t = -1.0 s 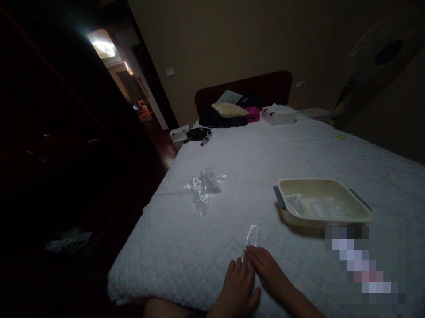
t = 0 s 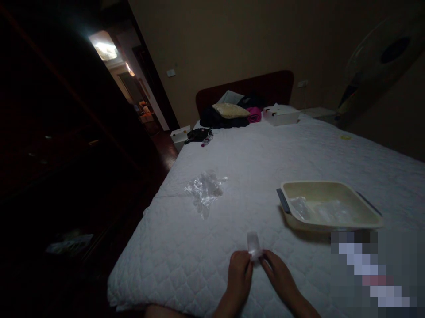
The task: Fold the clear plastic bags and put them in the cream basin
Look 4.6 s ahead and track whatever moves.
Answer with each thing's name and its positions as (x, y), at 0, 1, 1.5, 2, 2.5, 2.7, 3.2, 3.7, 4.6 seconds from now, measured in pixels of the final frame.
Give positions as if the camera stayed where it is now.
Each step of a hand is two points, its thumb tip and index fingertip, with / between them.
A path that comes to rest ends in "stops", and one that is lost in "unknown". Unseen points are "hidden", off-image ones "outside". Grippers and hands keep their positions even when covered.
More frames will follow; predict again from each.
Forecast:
clear plastic bag: (254, 247) (252, 245) (254, 246) (266, 260) (315, 220) (339, 195) (328, 208) (325, 211) hidden
left hand: (251, 264)/(255, 260) (247, 250)/(248, 246) (248, 247)/(251, 250) (262, 262)/(261, 259) (276, 254)/(274, 250) (257, 261)/(260, 255) (256, 261)/(256, 252) (255, 262)/(257, 255) (212, 202)/(213, 199)
right hand: (264, 260)/(260, 254) (264, 262)/(256, 256) (264, 258)/(257, 260) (273, 260)/(267, 259) (315, 208)/(313, 210) (333, 185)/(334, 189) (335, 202)/(330, 203) (330, 207)/(332, 210) (244, 246)/(240, 237)

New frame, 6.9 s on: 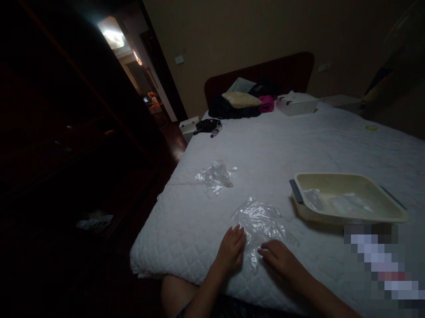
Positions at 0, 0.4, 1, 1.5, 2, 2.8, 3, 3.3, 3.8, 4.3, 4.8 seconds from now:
left hand: (241, 249)/(249, 236) (242, 255)/(251, 247) (244, 254)/(252, 243) (250, 261)/(259, 250) (258, 265)/(260, 248) (257, 262)/(259, 254) (260, 264)/(263, 257) (255, 261)/(258, 254) (259, 263)/(261, 255) stops
right hand: (267, 258)/(259, 253) (258, 264)/(253, 266) (261, 234)/(259, 231) (266, 239)/(263, 234) (277, 263)/(269, 261) (262, 242)/(261, 241) (263, 240)/(262, 240) (281, 244)/(275, 240) (281, 259)/(270, 256) (266, 243)/(272, 245) (281, 235)/(279, 231)

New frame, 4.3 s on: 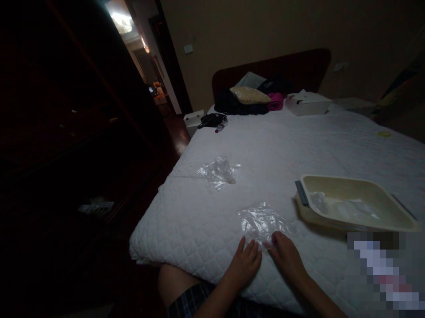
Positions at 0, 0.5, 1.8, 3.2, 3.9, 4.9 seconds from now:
clear plastic bag: (263, 223) (263, 226) (266, 226) (263, 228) (262, 230) (261, 234)
left hand: (259, 261)/(261, 254) (258, 260)/(260, 254) (264, 260)/(269, 252) (243, 222)/(245, 219) (246, 218)/(246, 215) (240, 221)/(239, 224)
right hand: (266, 242)/(272, 244) (281, 235)/(280, 231) (294, 231)/(294, 224) (285, 217)/(283, 215) (280, 218)/(280, 218) (279, 219)/(281, 225)

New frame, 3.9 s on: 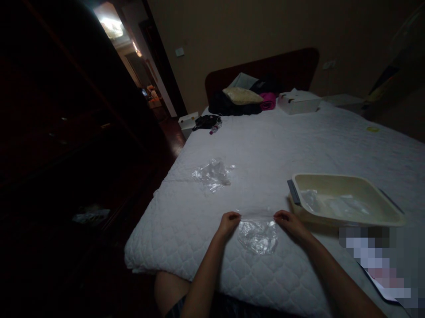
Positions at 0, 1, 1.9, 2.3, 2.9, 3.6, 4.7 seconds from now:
clear plastic bag: (257, 231) (256, 235) (256, 240) (261, 246) (256, 253) (264, 247) (261, 256)
left hand: (241, 220)/(241, 217) (235, 223)/(235, 226) (241, 233)/(239, 228) (239, 243)/(243, 244) (242, 253)/(244, 250) (249, 278)/(253, 255) (255, 259)/(259, 254)
right hand: (274, 218)/(275, 218) (273, 220)/(276, 226) (272, 235)/(273, 232) (277, 239)/(274, 238) (257, 270)/(251, 247) (282, 247)/(278, 228) (274, 261)/(267, 252)

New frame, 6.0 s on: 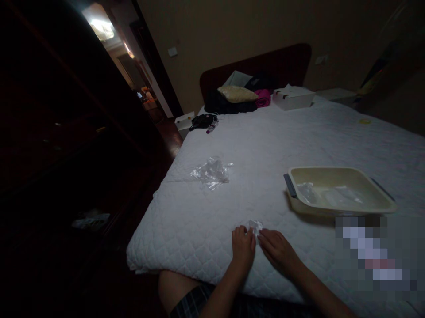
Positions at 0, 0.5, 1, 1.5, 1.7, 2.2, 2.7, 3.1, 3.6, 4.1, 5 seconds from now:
clear plastic bag: (256, 230) (255, 233) (269, 228) (357, 184) (347, 192) (334, 196) hidden hidden hidden hidden hidden
clear plastic bag: hidden hidden hidden hidden hidden hidden hidden hidden (213, 173) (241, 216) (255, 252)
left hand: (252, 236)/(253, 228) (254, 238)/(253, 230) (264, 230)/(263, 230) (261, 228)/(264, 227) (261, 227)/(264, 227) (261, 228)/(264, 227) (258, 230)/(263, 228) (221, 206)/(223, 203) (220, 182)/(224, 180) (227, 205)/(226, 212) (245, 233)/(242, 222)
right hand: (265, 244)/(258, 237) (266, 234)/(260, 230) (273, 221)/(274, 225) (357, 178)/(356, 182) (353, 185)/(351, 180) (341, 196)/(335, 194) (281, 194)/(274, 190) (245, 220)/(243, 211) (245, 220)/(243, 211) (251, 217)/(249, 212) (264, 235)/(254, 228)

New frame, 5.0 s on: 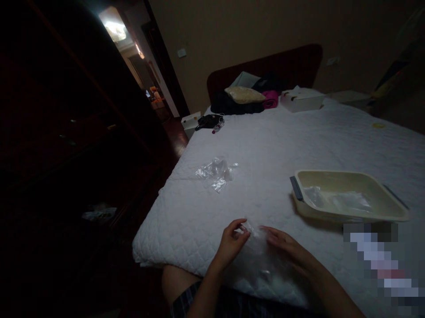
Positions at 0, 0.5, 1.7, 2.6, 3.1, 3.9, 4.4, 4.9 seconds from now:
clear plastic bag: (259, 252) (274, 241) (274, 229) (256, 224) (263, 220) (271, 224) stops
left hand: (250, 232)/(247, 222) (253, 250)/(252, 248) (246, 244)/(246, 250) (236, 234)/(237, 221) (236, 239)/(239, 226) (244, 239)/(248, 233) (244, 238)/(247, 232) (248, 226)/(248, 217)
right hand: (268, 236)/(259, 228) (286, 219)/(280, 205) (283, 203)/(281, 205) (262, 216)/(261, 203) (271, 218)/(270, 210) (254, 246)/(246, 241) (254, 241)/(249, 239) (257, 223)/(256, 218)

